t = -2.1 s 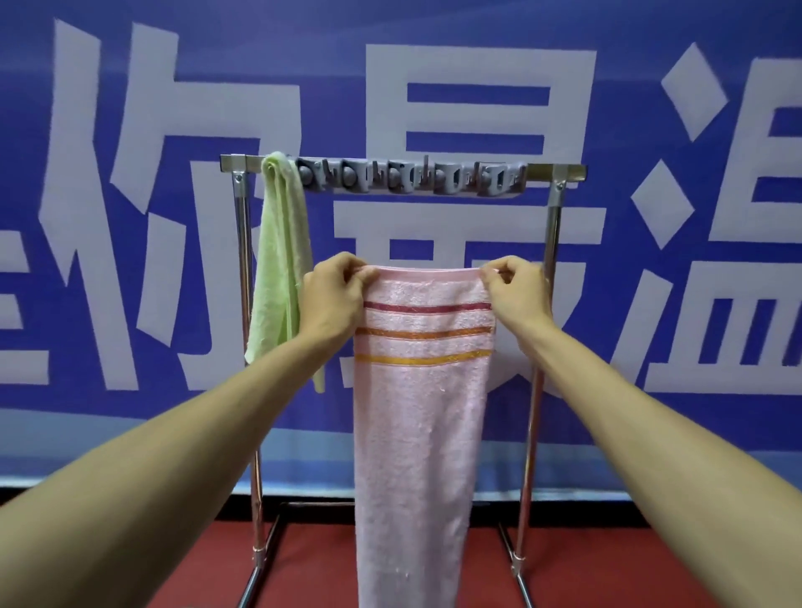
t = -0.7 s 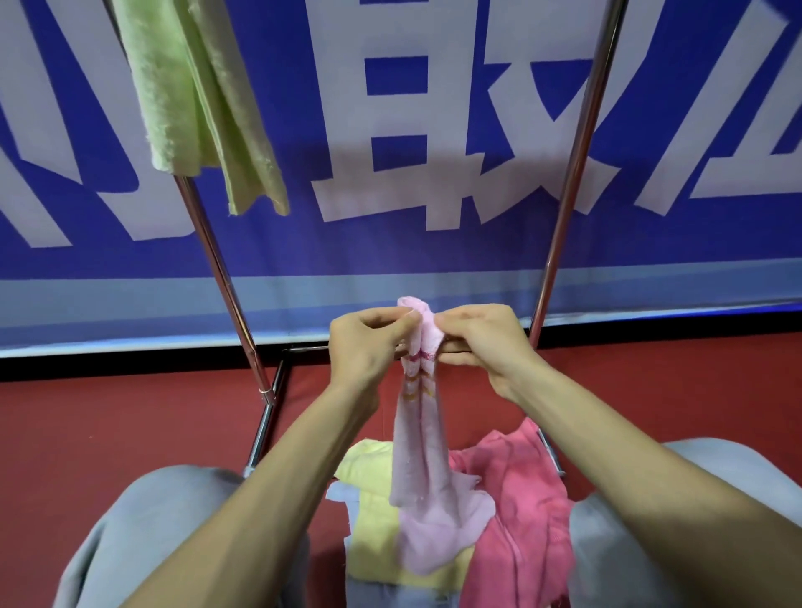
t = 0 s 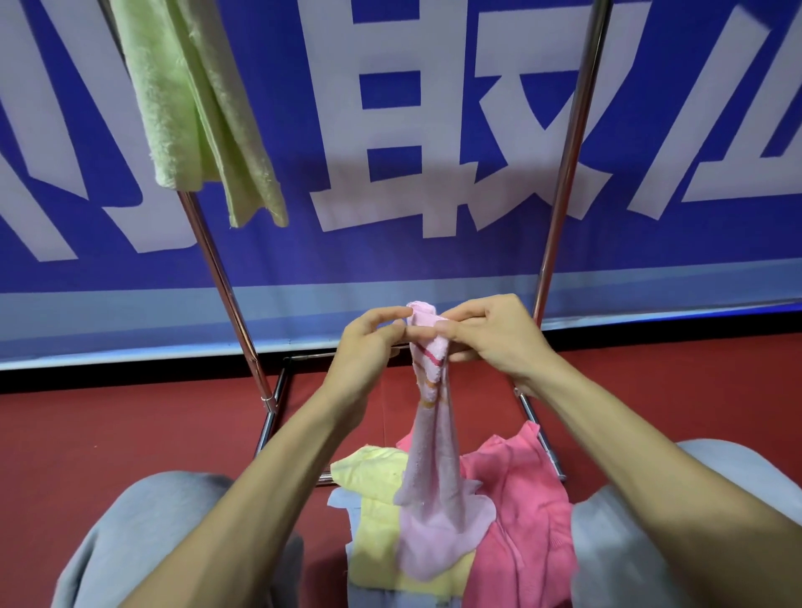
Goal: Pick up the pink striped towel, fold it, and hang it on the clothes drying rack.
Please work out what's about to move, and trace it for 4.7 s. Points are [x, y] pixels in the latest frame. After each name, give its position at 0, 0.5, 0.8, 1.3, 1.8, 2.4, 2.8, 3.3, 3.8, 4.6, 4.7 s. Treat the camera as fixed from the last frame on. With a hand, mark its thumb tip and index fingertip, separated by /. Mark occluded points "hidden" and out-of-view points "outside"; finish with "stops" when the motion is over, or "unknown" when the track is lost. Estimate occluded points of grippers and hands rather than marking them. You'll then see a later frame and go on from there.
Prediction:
pink striped towel: [434, 451] [438, 444] [435, 434] [430, 434] [424, 261] [442, 180] [432, 255] [412, 359] [421, 396] [414, 406] [408, 407]
left hand: [408, 325]/[416, 312] [423, 346]/[407, 336] [412, 321]/[402, 326] [408, 311]/[417, 309] outside outside outside/[368, 1] [330, 237]/[332, 244] [388, 303]/[395, 325] [381, 314]/[391, 312] [366, 313]/[375, 315]
right hand: [427, 325]/[432, 329] [445, 326]/[439, 324] [446, 310]/[440, 313] [445, 305]/[446, 290] outside outside [481, 2]/[430, 91] [423, 281]/[419, 274] [419, 300]/[417, 295] [443, 304]/[406, 335] [425, 315]/[397, 351]

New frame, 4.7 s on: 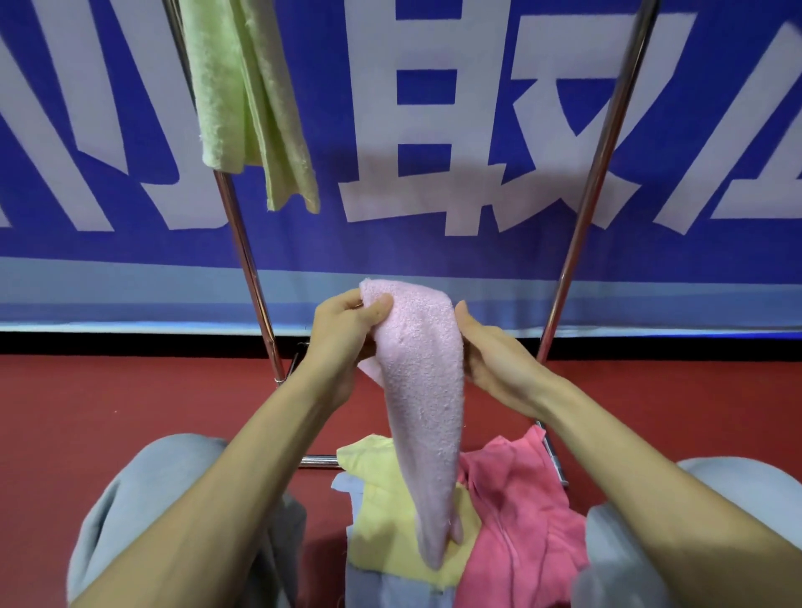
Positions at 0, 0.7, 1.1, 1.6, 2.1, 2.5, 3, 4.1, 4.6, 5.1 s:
pink striped towel: [424, 395] [429, 392] [468, 403] [406, 404] [414, 390] [462, 377] [406, 369] [407, 343] [389, 132] outside
left hand: [389, 301]/[398, 304] [412, 294]/[422, 317] [446, 332]/[456, 332] [397, 304]/[405, 315] [376, 307]/[376, 312] [430, 335]/[436, 340] [397, 293]/[411, 301] [420, 224]/[419, 249] outside/[428, 6] outside
right hand: [447, 307]/[416, 341] [453, 296]/[450, 294] [487, 296]/[479, 304] [448, 298]/[418, 323] [423, 325]/[421, 337] [459, 295]/[443, 294] [438, 328]/[433, 286] [430, 278]/[416, 271] outside outside

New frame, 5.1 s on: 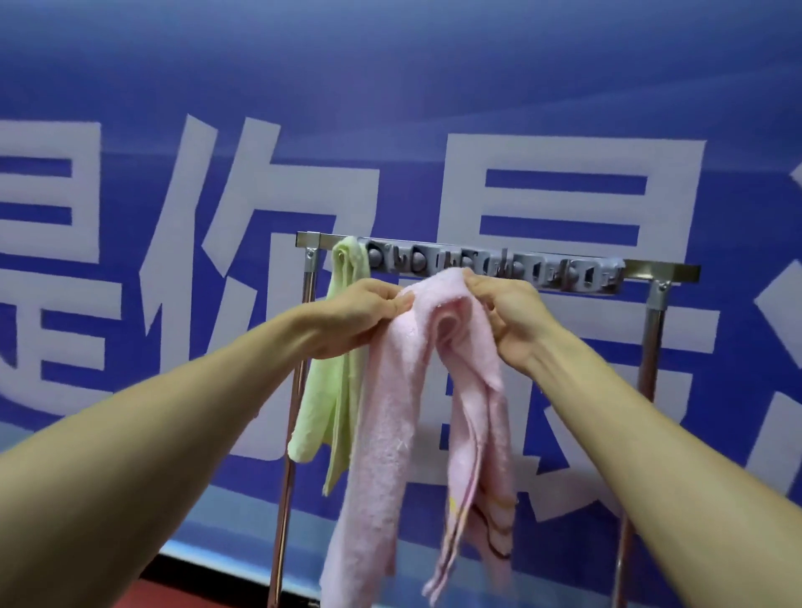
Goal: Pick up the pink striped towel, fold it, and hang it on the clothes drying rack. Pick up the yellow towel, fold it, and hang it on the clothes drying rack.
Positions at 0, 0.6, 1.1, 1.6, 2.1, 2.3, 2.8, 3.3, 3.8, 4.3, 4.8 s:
pink striped towel: [401, 376] [364, 322] [381, 354] [380, 489] stops
left hand: [414, 297]/[419, 327] [392, 214]/[385, 221] [375, 256]/[365, 266] [394, 298]/[411, 282] [427, 517]/[435, 500] outside/[454, 604] outside outside outside outside outside
right hand: [458, 275]/[452, 284] [420, 243]/[426, 266] [412, 259]/[409, 284] [434, 315]/[428, 311] [495, 491]/[489, 485] [512, 585]/[509, 579] outside outside outside outside outside

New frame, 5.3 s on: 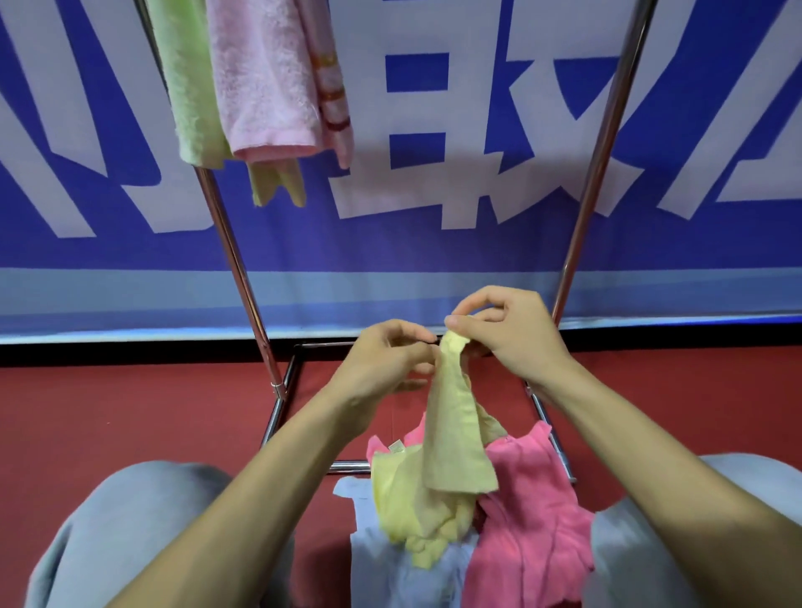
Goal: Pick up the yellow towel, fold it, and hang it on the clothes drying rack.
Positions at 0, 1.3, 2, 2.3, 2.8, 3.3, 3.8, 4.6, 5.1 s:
yellow towel: [445, 458] [441, 450] [420, 417] [415, 415] [430, 436] [424, 454] [426, 446] [420, 473] [409, 467]
left hand: [438, 350]/[436, 341] [442, 345]/[440, 353] [364, 305]/[380, 314] [346, 305]/[369, 306] [380, 327]/[396, 337] [404, 325]/[418, 336] [391, 314]/[381, 337] [402, 331]/[409, 332] [398, 318]/[413, 318]
right hand: [443, 320]/[455, 321] [463, 326]/[456, 332] [477, 354]/[499, 364] [487, 350]/[496, 368] [472, 332]/[466, 322] [416, 374]/[421, 383] [442, 373]/[462, 375] [439, 411]/[436, 411] [413, 423]/[413, 421]

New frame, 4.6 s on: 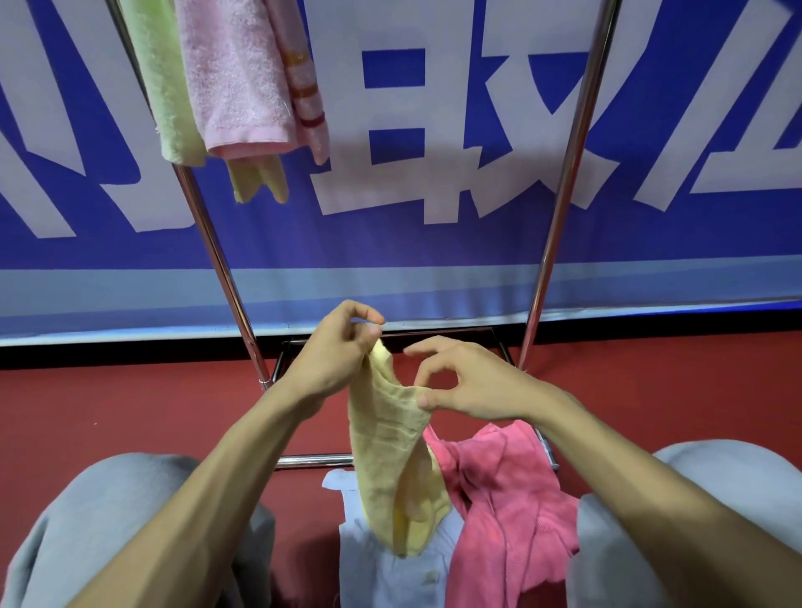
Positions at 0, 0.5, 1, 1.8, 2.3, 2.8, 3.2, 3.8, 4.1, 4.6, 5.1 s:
yellow towel: [392, 458] [382, 452] [398, 440] [392, 434] [398, 442] [406, 440] [395, 434] [394, 432] [389, 435] [401, 429] [423, 428]
left hand: [378, 323]/[385, 324] [373, 311]/[387, 310] [394, 324]/[387, 334] [388, 343]/[346, 343] [399, 352]/[383, 358] [405, 342]/[406, 351] [392, 324]/[367, 339] [390, 322]/[379, 335] [391, 320]/[369, 337] [397, 321]/[382, 346] [438, 384]/[417, 366]
right hand: [414, 400]/[412, 400] [388, 411]/[388, 410] [412, 368]/[412, 368] [421, 373]/[437, 373] [435, 366]/[432, 342] [437, 351]/[428, 337] [426, 337]/[445, 352] [423, 329]/[428, 330] [402, 360]/[417, 350] [436, 320]/[429, 323] [452, 299]/[448, 309]

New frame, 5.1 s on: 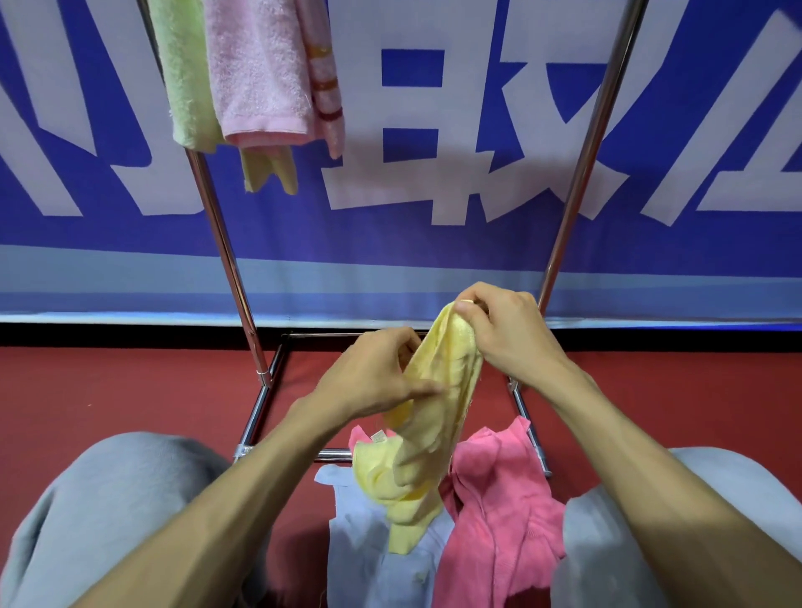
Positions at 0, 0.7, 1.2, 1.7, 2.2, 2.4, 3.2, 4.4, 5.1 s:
yellow towel: [424, 426] [440, 416] [428, 386] [423, 230] [444, 82] [434, 105] [413, 332] [412, 413] [425, 414]
left hand: [441, 383]/[420, 364] [448, 359]/[417, 361] [389, 275]/[390, 291] outside outside outside [349, 141]/[357, 158] [414, 294]/[415, 298] [397, 348]/[419, 288]
right hand: [459, 300]/[455, 309] [480, 271]/[471, 285] [516, 247]/[504, 256] outside outside outside [501, 156]/[488, 162] [429, 292]/[426, 300] [433, 304]/[436, 303]

